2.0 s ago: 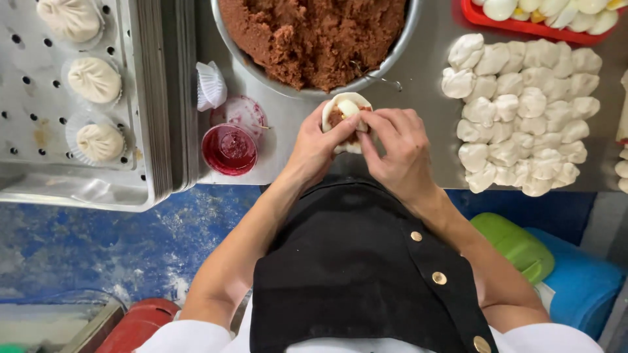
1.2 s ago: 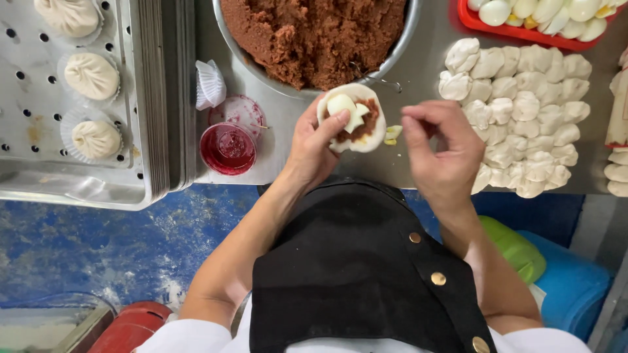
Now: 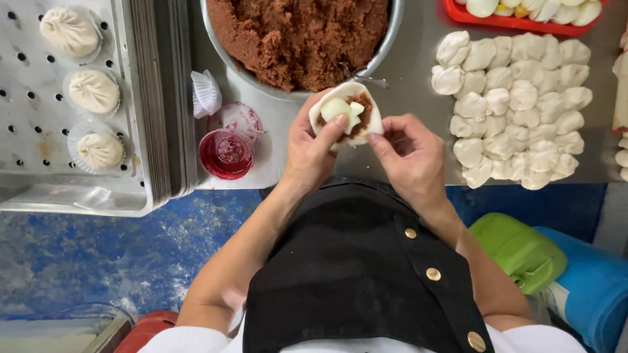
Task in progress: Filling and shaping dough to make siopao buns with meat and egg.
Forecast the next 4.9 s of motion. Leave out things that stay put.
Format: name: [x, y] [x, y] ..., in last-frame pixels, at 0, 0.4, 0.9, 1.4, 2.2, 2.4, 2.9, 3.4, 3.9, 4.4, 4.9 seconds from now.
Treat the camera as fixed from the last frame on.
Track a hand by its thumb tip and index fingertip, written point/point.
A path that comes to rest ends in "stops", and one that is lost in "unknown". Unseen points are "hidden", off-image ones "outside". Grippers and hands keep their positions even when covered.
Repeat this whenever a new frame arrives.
filled dough bun: [345, 115] [353, 122] [357, 131] [361, 135] [361, 137] [357, 142] [351, 121] [355, 127] [354, 122] [352, 123] [362, 118]
boiled egg piece: [341, 111] [348, 119] [354, 125] [359, 128] hidden hidden hidden hidden hidden hidden hidden
left hand: [341, 118]/[342, 91] [353, 129]/[352, 99] [358, 136]/[362, 108] [363, 141]/[370, 111] [357, 134]/[374, 114] [357, 140]/[375, 119] [352, 125]/[351, 97] [352, 127]/[356, 103] [349, 122]/[350, 98] [353, 126]/[354, 94] [350, 121]/[355, 94]
right hand: [372, 137]/[377, 125] [379, 135]/[383, 127] [379, 140]/[385, 130] [381, 138]/[387, 124] [373, 135]/[378, 123] [370, 142]/[371, 134] [369, 130]/[374, 122] [366, 133]/[368, 124] [370, 126]/[375, 115] [372, 129]/[372, 116] [368, 126]/[374, 107]

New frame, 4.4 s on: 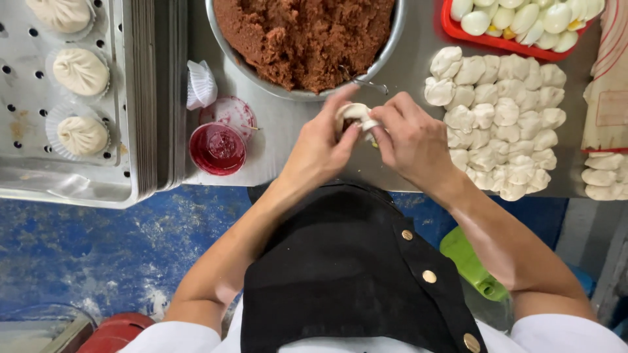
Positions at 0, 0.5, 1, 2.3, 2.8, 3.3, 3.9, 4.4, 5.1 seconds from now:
filled dough bun: [355, 121] [366, 115] [363, 114] [354, 137] [347, 140] [348, 126] [347, 133] [345, 136] [343, 143]
left hand: [356, 124]/[359, 91] [354, 118]/[361, 92] [355, 121]/[363, 94] [337, 112]/[362, 115] [345, 111]/[369, 120] [325, 88]/[364, 103] [331, 87]/[366, 126] [330, 91]/[360, 137] [339, 101]/[363, 129]
right hand: [374, 127]/[375, 115] [372, 124]/[380, 105] [372, 123]/[377, 108] [370, 141]/[374, 123] [363, 142]/[366, 126] [365, 129]/[370, 112] [363, 131]/[367, 124] [361, 139]/[362, 130] [353, 148]/[352, 139]

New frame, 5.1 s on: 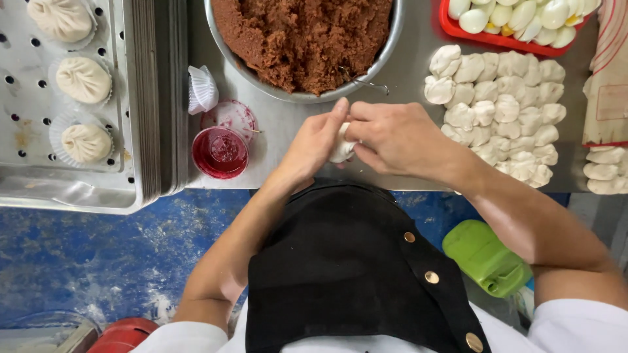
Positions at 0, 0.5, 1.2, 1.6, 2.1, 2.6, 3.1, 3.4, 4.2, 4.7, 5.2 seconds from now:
filled dough bun: [342, 143] [327, 141] [362, 137] [364, 135] [386, 136] [326, 139] [372, 103] [394, 90] stops
dough piece: [446, 61] [446, 61] [446, 61] [446, 61] [446, 61] [446, 61] [446, 61] [455, 52] [364, 146] [292, 162] [270, 155]
stack of white paper liners: [202, 89] [202, 89] [202, 89] [199, 66] [244, 79] stops
white paper liner: hidden hidden hidden hidden [339, 126] [329, 134] [335, 110] stops
white paper liner: hidden hidden hidden hidden hidden hidden [374, 99] [401, 83] stops
left hand: [338, 101]/[362, 129] [309, 91]/[366, 115] [281, 128]/[290, 133] [240, 80]/[224, 86] [305, 123]/[317, 131] [295, 128]/[305, 129] [293, 109]/[298, 105] [283, 115]/[290, 113] [352, 59]/[416, 58] [230, 124]/[298, 32] [210, 92]/[275, 31]
right hand: [353, 147]/[352, 138] [344, 174]/[329, 117] [355, 149]/[360, 123] [357, 145]/[362, 121] [379, 147]/[388, 124] [328, 150]/[320, 130] [359, 119]/[373, 87] [420, 67]/[429, 53] [375, 155]/[373, 131] [260, 95]/[321, 10] [290, 142]/[305, 77]

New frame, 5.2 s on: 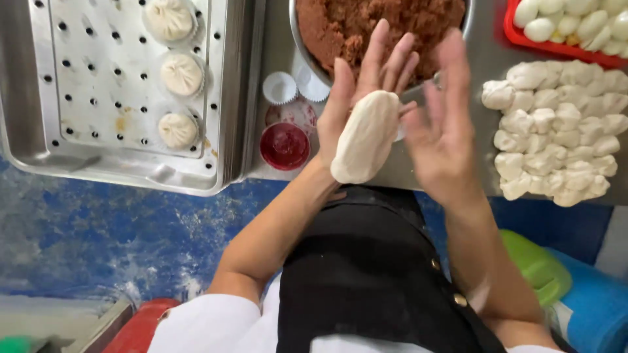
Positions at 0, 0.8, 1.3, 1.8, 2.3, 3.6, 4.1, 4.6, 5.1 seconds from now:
dough piece: [366, 136] [476, 101] [489, 134] [384, 129] [375, 109] [400, 62] [396, 63] [403, 75] [403, 130]
metal spoon: [433, 80] [433, 80] [433, 80] [423, 72] [405, 79] [422, 52] [436, 44] [447, 54] [456, 62]
scoop of meat filling: hidden hidden hidden hidden hidden [397, 63] [388, 65] [394, 77] [398, 134]
left hand: [335, 73]/[381, 30] [429, 87]/[457, 82] [479, 140]/[479, 118] [370, 126]/[383, 117] [376, 108]/[374, 100] [393, 62]/[392, 49] [396, 69]/[387, 52] [405, 82]/[399, 63] [395, 122]/[402, 122]
right hand: [408, 118]/[423, 65] [564, 77]/[553, 71] [580, 114]/[544, 78] [427, 85]/[433, 85] [418, 88]/[416, 90] [444, 85]/[437, 58] [455, 83]/[448, 57] [430, 62]/[426, 57] [432, 137]/[449, 121]

